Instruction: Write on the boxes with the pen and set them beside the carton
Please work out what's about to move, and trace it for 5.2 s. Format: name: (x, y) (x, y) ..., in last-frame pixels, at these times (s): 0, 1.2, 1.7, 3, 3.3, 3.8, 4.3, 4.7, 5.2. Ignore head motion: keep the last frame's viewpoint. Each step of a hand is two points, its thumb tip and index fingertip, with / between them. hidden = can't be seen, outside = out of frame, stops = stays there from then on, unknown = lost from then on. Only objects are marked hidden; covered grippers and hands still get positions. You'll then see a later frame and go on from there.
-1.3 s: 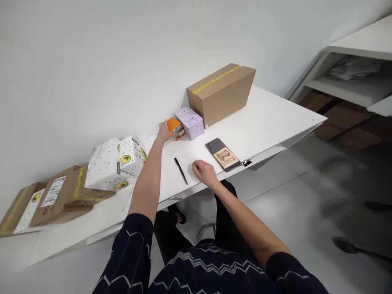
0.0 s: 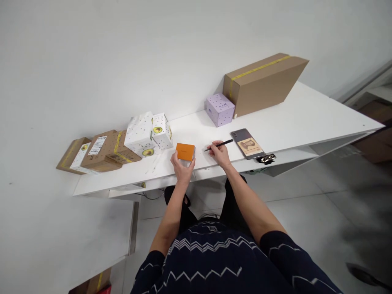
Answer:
black pen: (219, 145) (216, 146) (218, 145) (217, 146) (217, 146) (210, 135) (199, 140) stops
left hand: (193, 159)/(176, 150) (191, 165)/(174, 151) (188, 170)/(172, 156) (190, 167)/(184, 157) (195, 167)/(191, 155) stops
right hand: (210, 144)/(214, 144) (212, 142)/(209, 146) (212, 142)/(209, 145) (213, 143)/(209, 146) (210, 144)/(210, 146) (201, 134)/(201, 138) (191, 142)/(191, 147) stops

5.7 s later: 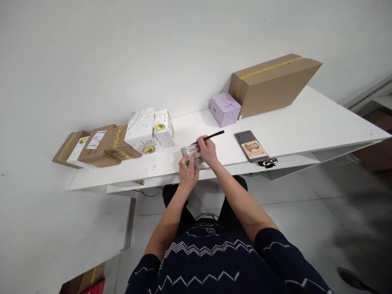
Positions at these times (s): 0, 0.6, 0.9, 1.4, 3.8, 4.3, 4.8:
small orange printed box: (192, 154) (195, 153) (195, 153) (194, 153) hidden (200, 150) (197, 147)
black pen: (208, 137) (211, 146) (210, 151) (210, 151) (210, 151) (210, 151) hidden
smartphone with picture on its back: (251, 146) (251, 146) (251, 146) (249, 144) (189, 162) (190, 162) (202, 159)
right hand: (199, 137)/(198, 143) (209, 152)/(212, 150) (217, 149)/(221, 146) (239, 146)/(251, 142) (197, 156)/(181, 158) (197, 155)/(181, 157) (211, 151)/(195, 152)

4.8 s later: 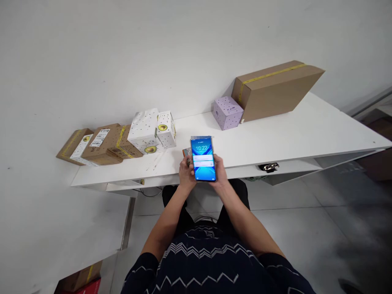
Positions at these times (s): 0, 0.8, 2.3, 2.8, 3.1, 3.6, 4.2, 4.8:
small orange printed box: (198, 148) (193, 145) (179, 132) stops
black pen: hidden hidden hidden (210, 152) (209, 150) (215, 151) (219, 157) (222, 159)
smartphone with picture on its back: (203, 159) (264, 145) stops
purple dotted box: (227, 113) (227, 113) (197, 143) (187, 156) (188, 156) (188, 156) (195, 157) (200, 157)
right hand: (212, 152)/(196, 153) (256, 146)/(263, 143) (209, 156)/(214, 135) (210, 154)/(211, 148) (208, 154)/(210, 153) (205, 156)/(207, 150) (211, 154)/(211, 156) (214, 157)/(214, 160)

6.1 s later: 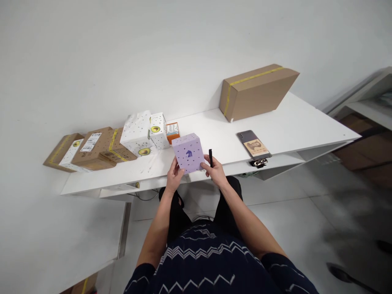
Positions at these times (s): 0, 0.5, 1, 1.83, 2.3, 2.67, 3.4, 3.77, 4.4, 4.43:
black pen: (211, 159) (209, 158) (205, 167) (233, 164) (204, 137) (199, 138) (193, 135) stops
left hand: (184, 169)/(176, 155) (183, 167)/(178, 157) (192, 170)/(191, 161) (191, 165)/(191, 157) (182, 164)/(185, 157) (182, 159)/(188, 157) stops
right hand: (202, 163)/(202, 156) (201, 160)/(201, 156) (198, 163)/(201, 164) (231, 153)/(224, 158) (194, 140)/(196, 137) (190, 140)/(189, 143) (186, 139)/(187, 142) stops

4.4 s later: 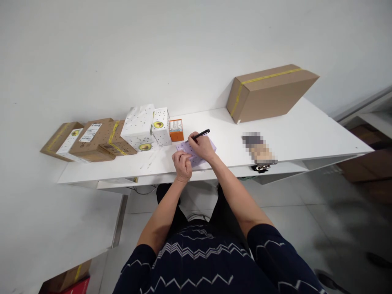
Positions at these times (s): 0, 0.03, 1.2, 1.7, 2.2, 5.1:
black pen: (198, 136) (198, 136) (215, 149) (216, 157) stops
smartphone with picture on its back: (259, 149) (259, 149) (259, 149) (258, 148) (251, 150) (184, 166)
right hand: (190, 138)/(190, 142) (189, 138)/(190, 142) (214, 155)/(214, 152) (243, 148)/(256, 142) (247, 155)/(259, 149) (196, 157)/(178, 157)

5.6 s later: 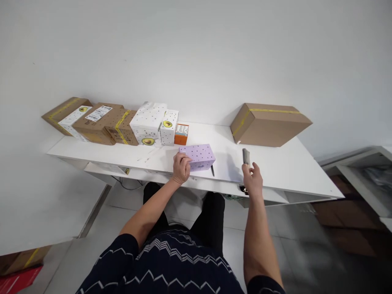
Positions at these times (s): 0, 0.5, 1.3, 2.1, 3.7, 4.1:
smartphone with picture on its back: (221, 164) (241, 164) (242, 163) (248, 167) stops
purple dotted box: (197, 157) (198, 156) (201, 129) stops
large cardboard carton with yellow tape: (269, 125) (269, 125) (269, 125) (269, 125) (188, 122) (172, 157)
left hand: (187, 162)/(191, 161) (188, 166)/(189, 151) (206, 140)/(197, 130) (202, 163)/(203, 161) (148, 164)/(159, 152) (141, 179)/(143, 181)

